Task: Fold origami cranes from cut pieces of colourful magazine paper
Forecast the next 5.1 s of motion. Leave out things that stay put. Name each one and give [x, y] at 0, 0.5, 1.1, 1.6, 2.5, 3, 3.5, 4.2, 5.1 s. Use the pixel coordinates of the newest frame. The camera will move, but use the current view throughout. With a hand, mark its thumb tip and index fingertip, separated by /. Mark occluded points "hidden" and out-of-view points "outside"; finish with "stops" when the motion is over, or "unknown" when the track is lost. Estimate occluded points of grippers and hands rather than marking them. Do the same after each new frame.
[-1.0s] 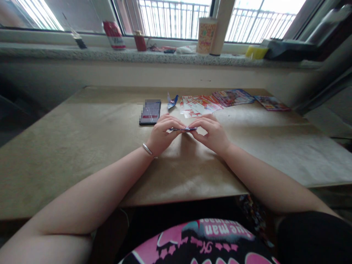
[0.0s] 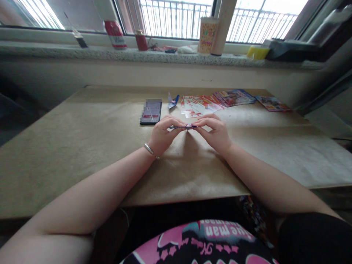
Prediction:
partly folded colourful magazine paper: [186, 128] [188, 127] [187, 127] [188, 129] [189, 124] [195, 119] [193, 123] [193, 128] [190, 130]
left hand: [187, 129]/[184, 129] [187, 127]/[183, 128] [188, 129]/[185, 130] [189, 130]/[186, 131] [190, 136]/[182, 110] [181, 128]/[179, 121] [183, 131]/[185, 122] [191, 142]/[193, 130] [181, 138]/[189, 131]
right hand: [194, 127]/[194, 128] [196, 126]/[196, 125] [197, 125]/[199, 128] [195, 128]/[198, 131] [200, 123]/[202, 123] [199, 125]/[203, 121] [200, 120]/[201, 113] [195, 128]/[194, 117] [197, 129]/[195, 121]

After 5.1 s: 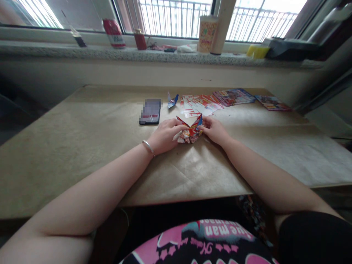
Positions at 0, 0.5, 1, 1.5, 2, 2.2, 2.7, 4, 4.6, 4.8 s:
partly folded colourful magazine paper: [190, 130] [189, 134] [190, 130] [191, 130] [188, 126] [188, 126] [188, 126] [187, 118] [187, 122] [187, 123]
left hand: [180, 138]/[189, 131] [182, 144]/[188, 139] [182, 138]/[187, 123] [183, 134]/[189, 132] [181, 132]/[185, 131] [180, 130]/[184, 129] [181, 130]/[182, 131] [182, 124]/[176, 123] [184, 124]/[182, 127] [186, 126]/[183, 128]
right hand: [197, 128]/[194, 120] [196, 130]/[192, 124] [199, 127]/[198, 119] [196, 129]/[198, 128] [197, 133]/[191, 128] [194, 132]/[191, 130] [194, 133]/[193, 132] [195, 120]/[201, 123] [192, 127]/[196, 126] [190, 127]/[193, 127]

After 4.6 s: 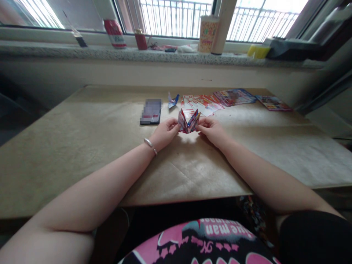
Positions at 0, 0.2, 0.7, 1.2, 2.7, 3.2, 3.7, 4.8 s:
left hand: [185, 125]/[183, 127] [186, 126]/[184, 128] [190, 129]/[184, 126] [191, 133]/[185, 126] [189, 131]/[187, 131] [190, 132]/[188, 131] [187, 129]/[186, 131] [189, 127]/[183, 125]
right hand: [193, 127]/[197, 126] [191, 127]/[193, 127] [189, 127]/[190, 126] [188, 129]/[192, 124] [186, 129]/[188, 128] [189, 133]/[187, 132] [188, 138]/[187, 136] [187, 129]/[190, 127]

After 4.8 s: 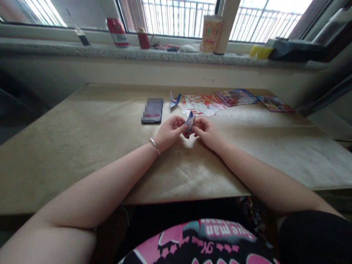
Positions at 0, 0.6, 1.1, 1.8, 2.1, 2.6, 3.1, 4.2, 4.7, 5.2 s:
partly folded colourful magazine paper: [189, 125] [189, 126] [190, 129] [189, 131] [190, 133] [190, 136] [188, 129] [189, 127] [189, 128] [189, 130]
left hand: [191, 127]/[185, 124] [190, 125]/[185, 123] [191, 127]/[188, 125] [189, 128]/[187, 127] [190, 128]/[188, 129] [191, 132]/[190, 132] [189, 132]/[188, 126] [192, 131]/[190, 124] [190, 131]/[187, 119] [187, 134]/[188, 119]

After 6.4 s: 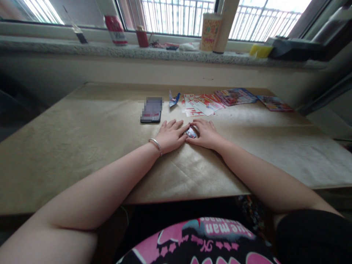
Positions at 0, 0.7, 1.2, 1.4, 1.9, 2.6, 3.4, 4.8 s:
left hand: [187, 136]/[189, 125] [187, 135]/[186, 130] [187, 135]/[186, 132] [187, 135]/[186, 132] [187, 133]/[187, 132] [187, 132]/[189, 129] [186, 137]/[185, 130] [179, 133]/[183, 127]
right hand: [186, 139]/[189, 125] [188, 137]/[185, 128] [188, 135]/[186, 124] [188, 135]/[187, 123] [191, 128]/[189, 120] [196, 125]/[192, 122] [193, 130]/[191, 127] [192, 134]/[190, 130]

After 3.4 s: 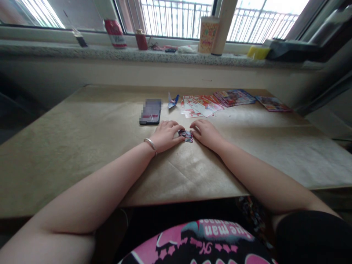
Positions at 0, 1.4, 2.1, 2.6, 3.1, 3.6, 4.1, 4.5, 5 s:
left hand: [185, 138]/[184, 131] [178, 134]/[182, 128] [180, 136]/[180, 136] [174, 134]/[173, 135] [170, 133]/[170, 133] [176, 134]/[176, 135] [180, 140]/[184, 130] [186, 142]/[187, 135] [181, 133]/[181, 134]
right hand: [191, 132]/[190, 128] [190, 135]/[188, 132] [190, 136]/[188, 136] [195, 137]/[196, 138] [195, 138]/[197, 137] [195, 137]/[196, 137] [195, 133]/[196, 136] [193, 130]/[197, 137] [190, 134]/[190, 135]

